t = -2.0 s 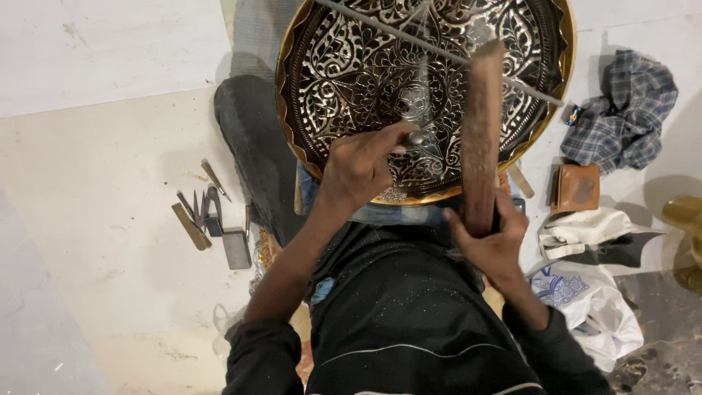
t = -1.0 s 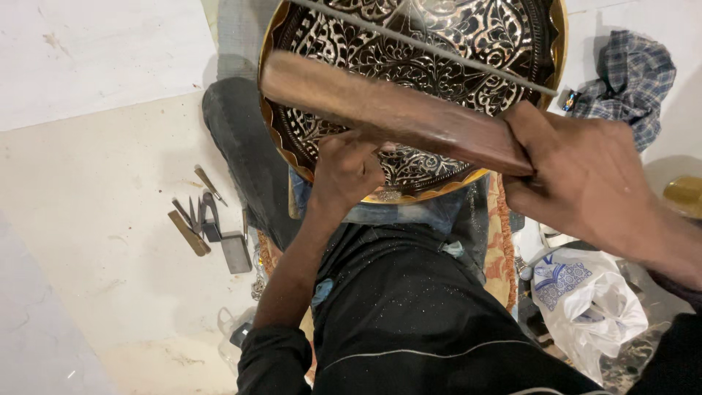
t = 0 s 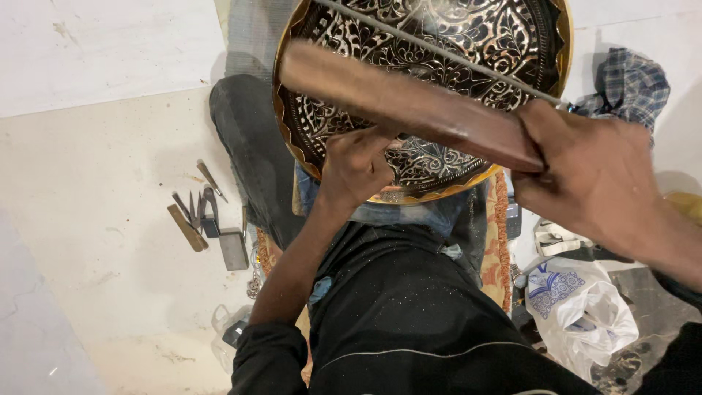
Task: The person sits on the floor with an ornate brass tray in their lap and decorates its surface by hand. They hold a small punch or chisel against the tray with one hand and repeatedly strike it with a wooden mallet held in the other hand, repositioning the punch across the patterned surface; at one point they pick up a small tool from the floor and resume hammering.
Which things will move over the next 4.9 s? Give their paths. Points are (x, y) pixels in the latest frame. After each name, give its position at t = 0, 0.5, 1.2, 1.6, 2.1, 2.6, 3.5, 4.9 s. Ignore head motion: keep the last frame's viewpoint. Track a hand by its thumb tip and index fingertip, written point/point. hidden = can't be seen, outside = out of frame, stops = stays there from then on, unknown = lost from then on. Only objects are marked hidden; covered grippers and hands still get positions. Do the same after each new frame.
wooden mallet stick: (412, 108) (417, 71) (429, 72) (401, 111) (406, 97) (420, 91) (384, 99) (329, 128)
small metal punch: hidden (409, 121) (413, 125) (404, 125) (394, 125) (382, 124) (374, 140) hidden
left hand: (373, 147)/(403, 114) (372, 143)/(398, 117) (376, 149)/(398, 119) (375, 145)/(399, 120) (375, 148)/(400, 122) (364, 131)/(377, 119) (367, 147)/(375, 123) (372, 151)/(369, 146)
right hand: (531, 172)/(541, 147) (517, 173)/(533, 122) (515, 164)/(534, 131) (518, 173)/(525, 138) (515, 178)/(526, 139) (492, 184)/(499, 147) (485, 178)/(486, 125) (483, 165)/(480, 130)

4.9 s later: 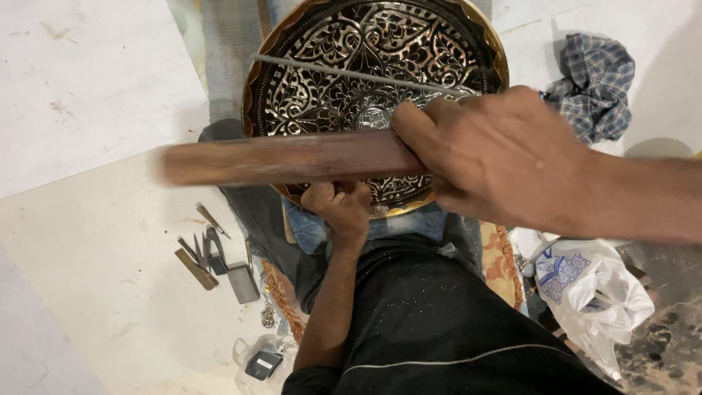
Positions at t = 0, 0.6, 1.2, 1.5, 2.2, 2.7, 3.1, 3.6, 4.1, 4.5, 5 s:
wooden mallet stick: (302, 158) (325, 144) (325, 145) (303, 140) (310, 128) (322, 109) (310, 97) (333, 139) (323, 134) (286, 109) (310, 86)
left hand: (353, 169)/(350, 165) (339, 165)/(346, 155) (340, 169)/(347, 165) (329, 163)/(324, 151) (336, 163)/(334, 131) (340, 159)/(341, 135) (353, 152)/(352, 131) (352, 163)/(352, 141) (353, 161)/(354, 129) stops
right hand: (453, 169)/(442, 137) (453, 175)/(456, 127) (454, 172)/(467, 131) (450, 177)/(438, 142) (445, 170)/(422, 127) (428, 182)/(431, 148) (437, 151)/(426, 109) (478, 147)/(479, 122) (457, 143)/(460, 117) (452, 146)/(452, 116) (447, 151)/(451, 123)

